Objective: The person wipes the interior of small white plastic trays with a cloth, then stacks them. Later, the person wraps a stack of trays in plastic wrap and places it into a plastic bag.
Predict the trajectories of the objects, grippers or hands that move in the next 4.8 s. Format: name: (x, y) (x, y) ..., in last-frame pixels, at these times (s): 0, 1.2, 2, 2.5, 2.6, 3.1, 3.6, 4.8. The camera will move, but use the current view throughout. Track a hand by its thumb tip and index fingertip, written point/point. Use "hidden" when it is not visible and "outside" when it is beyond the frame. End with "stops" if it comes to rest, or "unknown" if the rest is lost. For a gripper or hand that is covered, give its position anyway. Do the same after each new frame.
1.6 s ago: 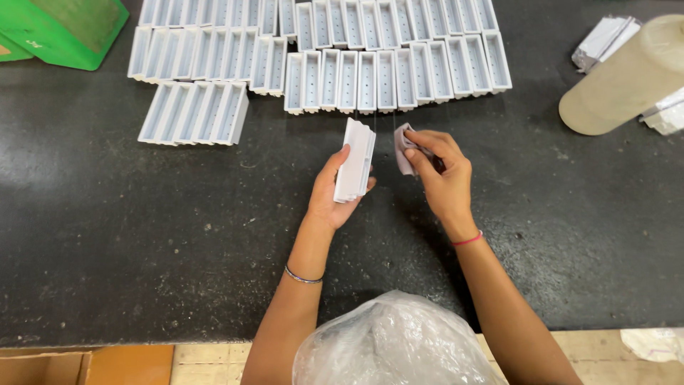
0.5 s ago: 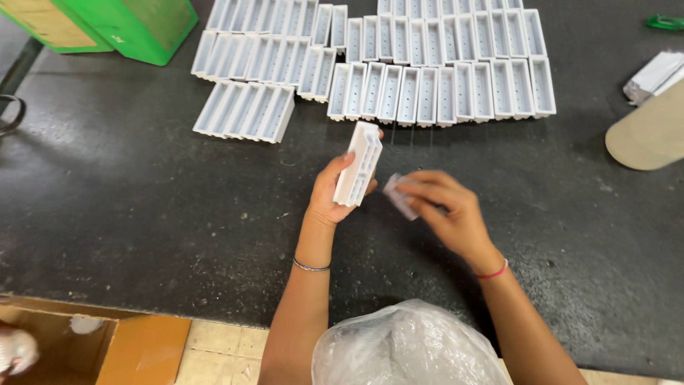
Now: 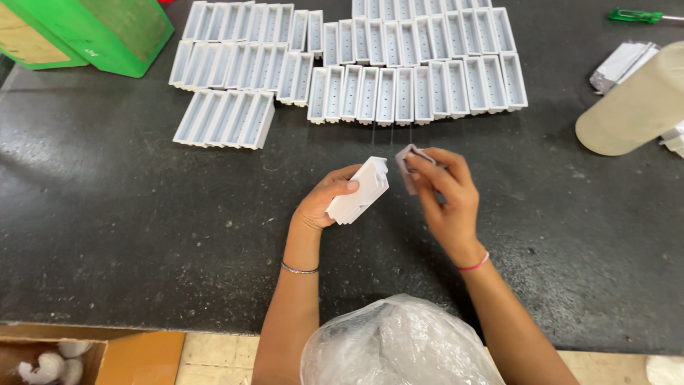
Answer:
white plastic tray: (358, 190) (364, 194) (364, 195) (361, 196) (363, 195) (365, 181) (379, 178) (291, 144)
mauve wiping cloth: (409, 167) (402, 173) (409, 168) (407, 175) (411, 166) (419, 162) (409, 163) (378, 194)
left hand: (354, 184)/(376, 169) (363, 188)/(378, 173) (367, 188)/(380, 175) (361, 188)/(378, 176) (361, 185)/(380, 177) (356, 168)/(377, 165) (372, 166)/(387, 158) (295, 153)/(286, 144)
right hand: (418, 175)/(413, 159) (411, 183)/(397, 168) (417, 186)/(407, 172) (412, 187)/(401, 174) (424, 179)/(413, 162) (424, 169)/(424, 153) (412, 172)/(413, 152) (388, 197)/(375, 183)

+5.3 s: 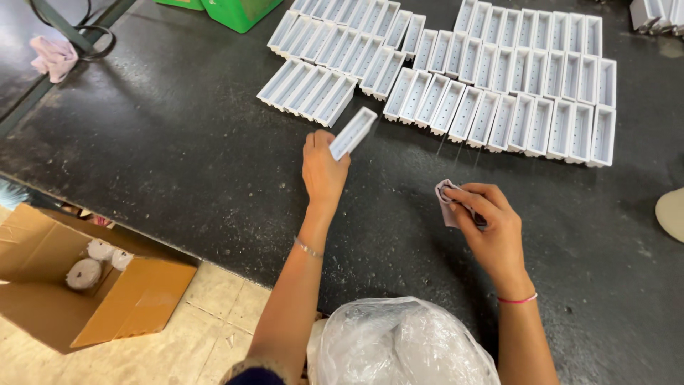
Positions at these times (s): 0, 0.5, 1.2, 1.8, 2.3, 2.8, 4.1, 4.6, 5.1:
white plastic tray: (353, 134) (347, 111) (326, 100) (336, 92) stops
white plastic tray: (277, 79) (277, 79) (277, 79) (277, 79) (277, 79) (277, 79) (266, 58) stops
white plastic tray: (289, 83) (289, 83) (289, 83) (289, 83) (289, 83) (289, 83) (285, 66) stops
left hand: (343, 153)/(333, 142) (343, 129)/(326, 120) (322, 120)/(305, 108) (338, 105)/(321, 107) (332, 82)/(310, 61) (342, 85)/(313, 63) (273, 77)/(274, 75) (272, 77)/(268, 80) (262, 75)/(267, 72)
right hand: (454, 205)/(451, 191) (464, 206)/(461, 189) (465, 202)/(461, 186) (460, 200)/(457, 183) (458, 191)/(453, 174) (459, 195)/(453, 178) (459, 192)/(455, 176) (460, 193)/(455, 176) (454, 192)/(448, 175)

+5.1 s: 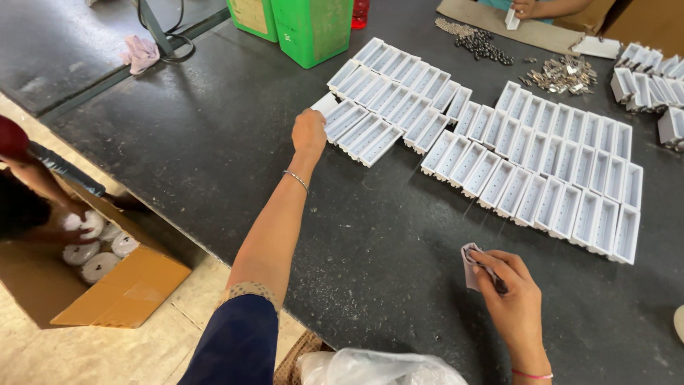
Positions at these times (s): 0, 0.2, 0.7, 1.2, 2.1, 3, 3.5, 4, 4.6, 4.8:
mauve wiping cloth: (471, 265) (474, 263) (468, 258) (475, 265) (493, 292) (535, 286) (575, 261) stops
white plastic tray: hidden hidden hidden hidden hidden hidden outside outside outside (644, 324)
white plastic tray: hidden hidden hidden hidden hidden hidden outside outside outside (645, 343)
clear plastic wrapper: hidden hidden hidden hidden hidden hidden outside outside outside (644, 334)
left hand: (319, 119)/(323, 118) (310, 108)/(305, 99) (308, 107)/(305, 108) (307, 131)/(311, 115) (410, 245)/(402, 246) outside (440, 221)/(447, 216) (455, 203)/(461, 200) (437, 193)/(447, 192) (450, 187)/(459, 189)
right hand: (480, 270)/(476, 253) (479, 265)/(477, 249) (473, 260)/(470, 243) (480, 269)/(478, 251) (504, 306)/(505, 293) (558, 310)/(568, 296) outside outside outside (599, 321)/outside

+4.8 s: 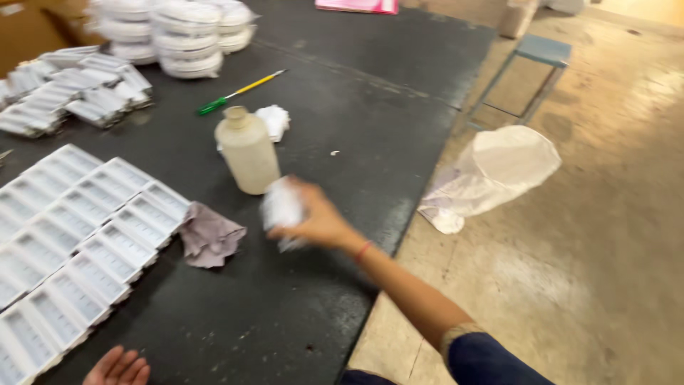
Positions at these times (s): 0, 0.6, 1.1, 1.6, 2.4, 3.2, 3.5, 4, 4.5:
white plastic tray: (277, 212) outside outside outside outside outside outside outside (159, 383)
white plastic tray: (291, 215) outside (152, 369) (141, 381) outside outside outside (170, 372) (194, 358)
clear plastic wrapper: (284, 214) outside (141, 382) outside outside outside outside (165, 381) (191, 367)
left hand: (111, 332)/(121, 315) (126, 381)/(116, 372) (93, 376)/(121, 358) (101, 369)/(102, 375) (90, 380)/outside outside outside (108, 370)/(132, 364) (119, 368)/(150, 348)
right hand: (275, 236)/(291, 181) outside/(107, 355) (152, 348)/(144, 341) (146, 363)/(122, 320) outside/(129, 384) outside (172, 368)/(175, 366) (157, 336)/(157, 333) (182, 329)/(176, 329)

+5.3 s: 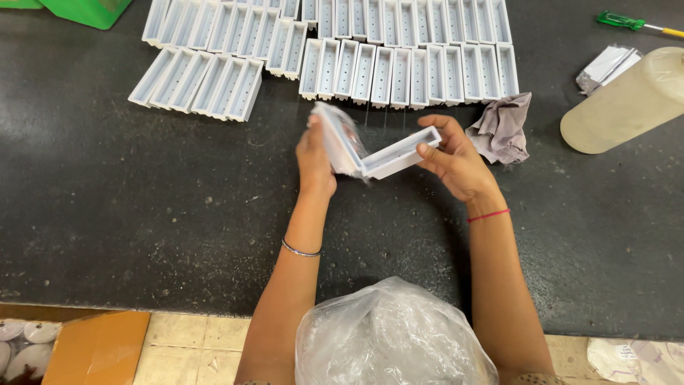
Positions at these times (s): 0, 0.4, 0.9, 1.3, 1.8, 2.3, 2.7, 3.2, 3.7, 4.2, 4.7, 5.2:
white plastic tray: (401, 153) (418, 134) (432, 146) stops
white plastic tray: (339, 140) (322, 136) (371, 159) (376, 168) (370, 179) (379, 177) (398, 179) stops
clear plastic wrapper: (344, 139) (326, 145) (383, 176) (392, 183) (366, 153) (301, 153) (355, 150) (387, 148) (415, 277) hidden hidden hidden
translucent plastic bag: (393, 337) (393, 337) (393, 337) (393, 337) (393, 337) (393, 337) (393, 337) (393, 337) (393, 337) outside outside (341, 361)
left hand: (311, 116)/(329, 121) (285, 112)/(318, 108) (365, 119)/(367, 120) (371, 123)/(380, 134) (346, 122)/(353, 133) (255, 115)/(261, 117) (337, 108)/(341, 109) (386, 162)/(393, 155) (365, 233)/(356, 234) (352, 381)/(340, 384) (427, 353)/(429, 344) (395, 334)/(411, 302)
right hand: (423, 145)/(424, 127) (425, 152)/(442, 143) (397, 144)/(413, 127) (404, 150)/(399, 143) (396, 152)/(402, 148) (399, 175)/(408, 162) (353, 182)/(351, 165) (389, 177)/(383, 150) (442, 271)/(419, 267) outside outside outside

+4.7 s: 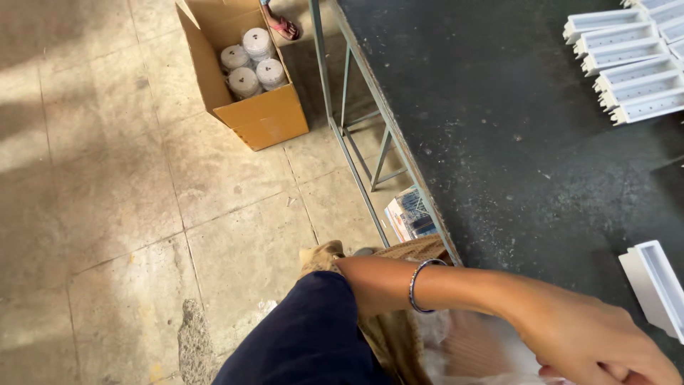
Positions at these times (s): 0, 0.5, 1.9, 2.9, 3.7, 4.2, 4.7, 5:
white plastic tray: (656, 287) (656, 287) (656, 287) (656, 287) (656, 287) outside outside outside
wrapped pack of white trays: hidden hidden outside outside (626, 130) (617, 128) (656, 164) (673, 232)
translucent plastic bag: (470, 351) (453, 300) hidden (491, 347) stops
left hand: outside (572, 349)/(624, 356) (682, 205)/(666, 198) outside (635, 99)/(650, 104) (627, 96)/(638, 102) outside outside
right hand: (440, 340)/(432, 319) (438, 304)/(433, 281) outside outside outside (639, 261)/outside outside outside

